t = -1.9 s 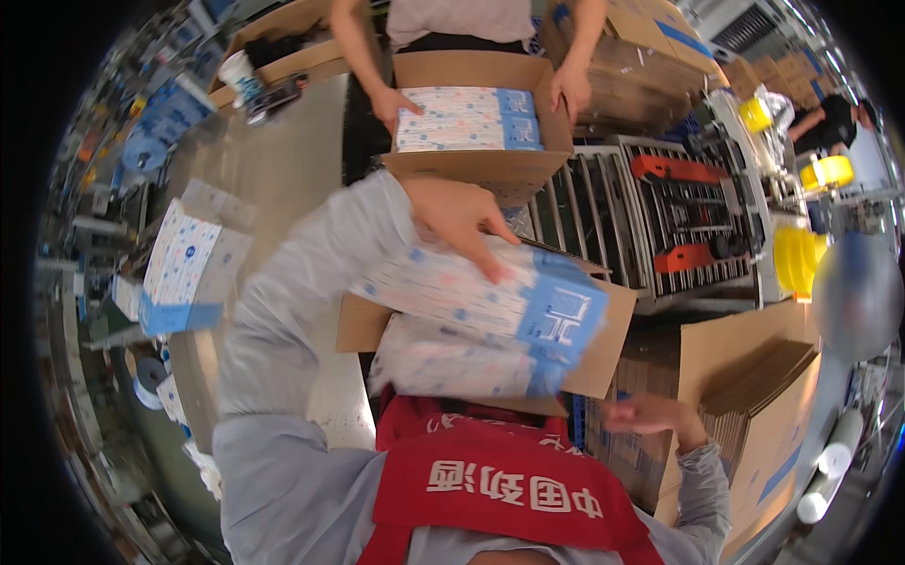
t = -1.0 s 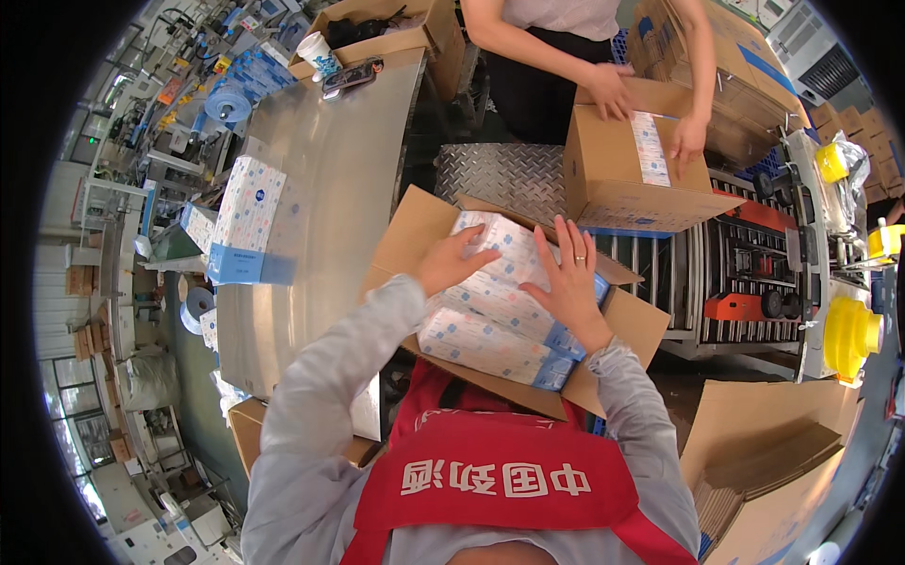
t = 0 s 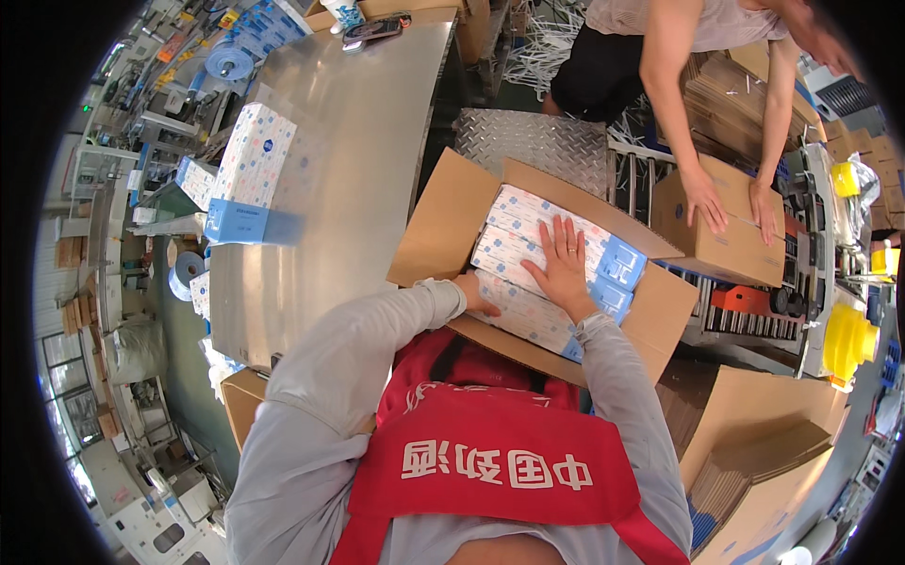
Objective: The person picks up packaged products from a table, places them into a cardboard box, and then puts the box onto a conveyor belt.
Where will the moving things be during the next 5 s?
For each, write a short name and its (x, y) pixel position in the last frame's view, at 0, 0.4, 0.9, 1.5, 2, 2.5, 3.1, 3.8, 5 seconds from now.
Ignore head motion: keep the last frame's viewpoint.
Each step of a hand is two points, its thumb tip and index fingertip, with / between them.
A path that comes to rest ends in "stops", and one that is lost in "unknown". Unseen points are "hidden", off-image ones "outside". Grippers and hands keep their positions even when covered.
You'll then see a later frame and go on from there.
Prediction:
brown cardboard box: (544, 280) (544, 280) (566, 262) (672, 249) (671, 245) (745, 234) (789, 261) (789, 261) hidden
brown cardboard box: hidden hidden hidden hidden hidden hidden (781, 507) (810, 539) (594, 280)
white and blue tissue pack: (566, 237) (567, 232) (573, 220) (662, 214) hidden hidden hidden hidden hidden
white and blue tissue pack: (546, 275) (548, 272) (561, 263) (658, 253) hidden hidden hidden hidden hidden
white and blue tissue pack: (529, 318) (526, 308) (548, 305) (657, 290) hidden hidden hidden hidden hidden
left hand: (499, 315)/(477, 279) (437, 248)/(409, 195) (453, 272)/(454, 236) (635, 316)/(649, 254) (602, 230)/(566, 209) (673, 219)/(653, 205) (676, 304)/(691, 284) (542, 269)/(544, 257) (435, 327)/(436, 223)
right hand: (526, 263)/(544, 224) (546, 311)/(551, 273) (657, 301)/(661, 315) (691, 268)/(697, 249) (676, 279)/(687, 246) (721, 240)/(745, 224) (727, 292)/(746, 281) unknown

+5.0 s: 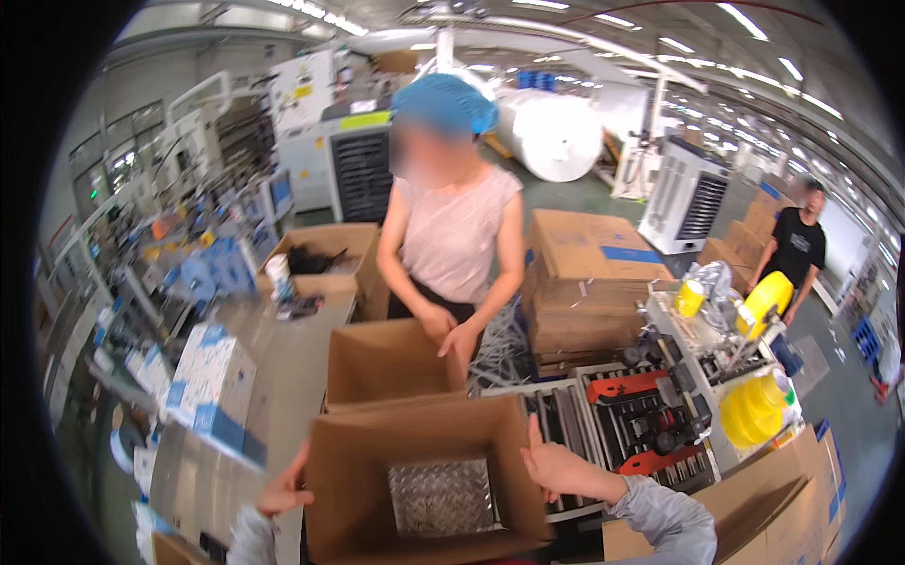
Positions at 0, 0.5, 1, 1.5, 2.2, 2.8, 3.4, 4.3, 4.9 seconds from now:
brown cardboard box: (427, 477) (437, 496) (414, 481) (433, 462) (451, 495) (427, 487) (400, 476) (394, 480) (394, 480)
white and blue tissue pack: hidden hidden hidden hidden hidden (183, 406) (193, 374) (251, 389) (367, 436)
white and blue tissue pack: hidden hidden hidden hidden hidden (187, 373) (187, 373) (264, 428) (457, 326)
left hand: (315, 501)/(317, 438) (429, 517)/(423, 468) (384, 462)/(377, 431) (348, 450)/(367, 451) (376, 486)/(377, 474) (374, 486)/(354, 474) (207, 374)/(184, 387) (257, 423)/(231, 389) (358, 481)/(348, 424)
right hand: (523, 455)/(540, 423) (479, 471)/(482, 419) (505, 434)/(503, 440) (563, 480)/(566, 471) (515, 494)/(528, 454) (493, 493)/(506, 496) (399, 461)/(404, 438) (290, 445)/(248, 417) (511, 389)/(565, 351)

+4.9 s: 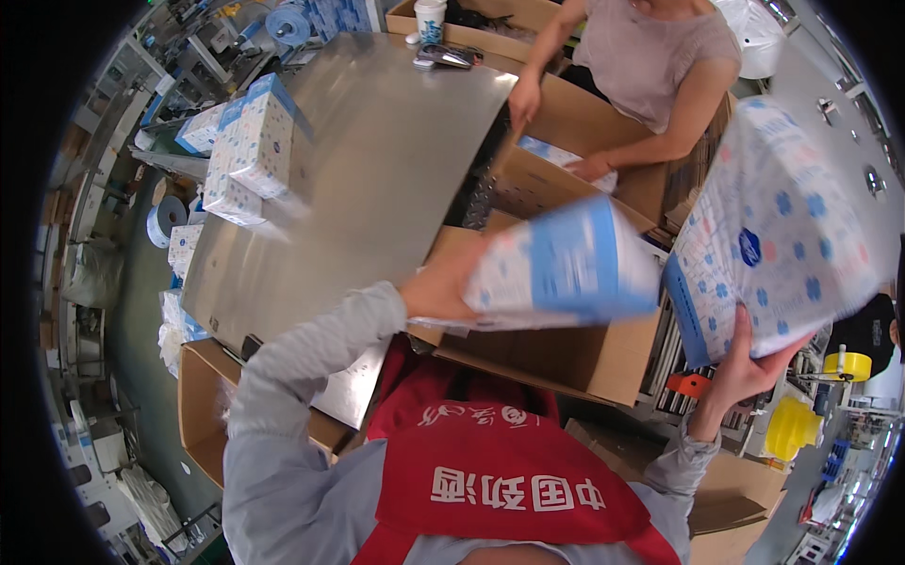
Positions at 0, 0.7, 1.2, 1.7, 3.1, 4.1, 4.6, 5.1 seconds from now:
white and blue tissue pack: (544, 271) (495, 353) stops
white and blue tissue pack: (764, 233) (503, 325) (518, 328) stops
white and blue tissue pack: (266, 134) (266, 134) (315, 248) (372, 253) (535, 305) stops
left hand: (493, 318)/(506, 239) (294, 187)/(260, 188) (340, 350)/(337, 354) (301, 411)/(301, 415) (342, 319)/(312, 294) outside outside outside
right hand: (747, 311)/(800, 314) (509, 341)/(511, 317) (382, 267)/(350, 229) (423, 279)/(427, 180) (539, 340)/(543, 332) (517, 377)/(516, 364) (513, 379)/(515, 360) (516, 373)/(522, 351)

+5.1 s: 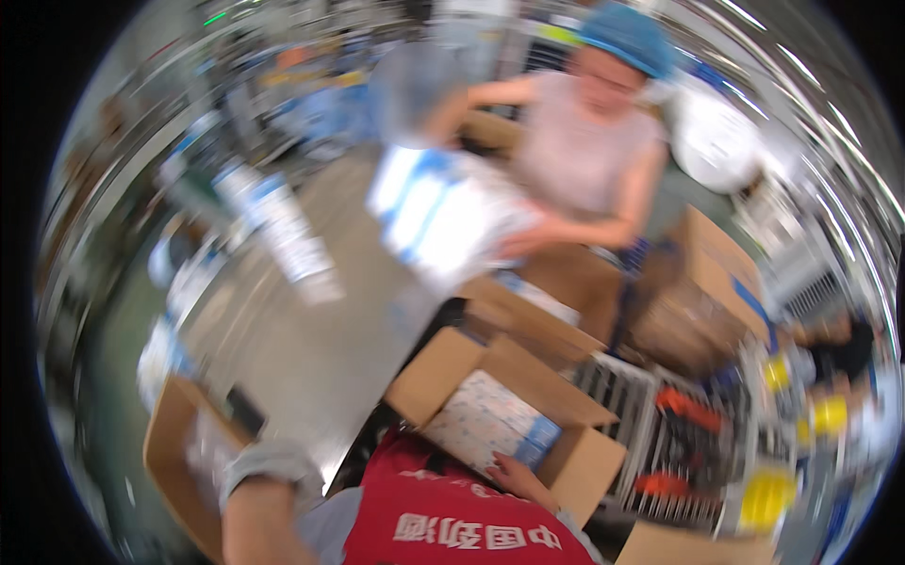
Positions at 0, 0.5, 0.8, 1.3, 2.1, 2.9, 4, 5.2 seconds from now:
white and blue tissue pack: (290, 233) (262, 235) (254, 236) (187, 303) (212, 324) (247, 346) (313, 300) (492, 474)
white and blue tissue pack: hidden hidden (241, 198) (241, 198) (279, 342) (294, 344) (395, 282) (508, 430)
white and blue tissue pack: hidden hidden (139, 199) (139, 199) (139, 199) (287, 264) (410, 259) (554, 401)
left hand: outside (336, 426)/(338, 409) (306, 368)/(300, 352) (280, 336)/(257, 305) (292, 346)/(260, 325) (298, 371)/(274, 344) (319, 384)/(328, 352) (490, 463)/(533, 412)
right hand: (486, 469)/(494, 451) (407, 376)/(406, 358) (301, 255)/(325, 202) (327, 202)/(349, 170) (347, 325)/(337, 297) (362, 358)/(380, 320) (459, 377)/(460, 358) (563, 455)/(545, 451)

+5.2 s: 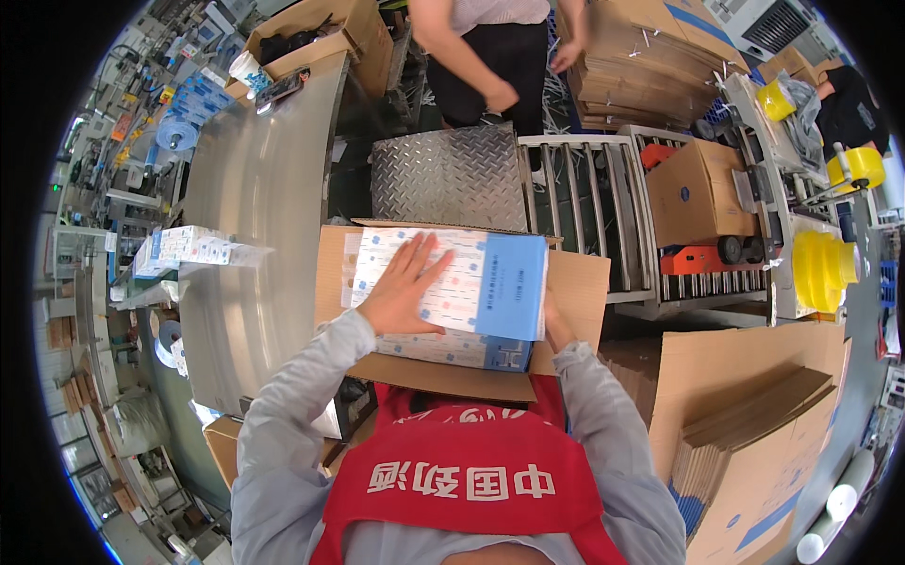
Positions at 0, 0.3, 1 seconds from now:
white and blue tissue pack: (447, 282) (455, 300) (453, 300)
white and blue tissue pack: (431, 247) (467, 257) (456, 254)
left hand: (441, 332)/(449, 253) (472, 278)/(477, 235) (415, 321)/(423, 287)
right hand: (537, 274)/(519, 277) (539, 288)/(554, 257) (492, 305)/(508, 268)

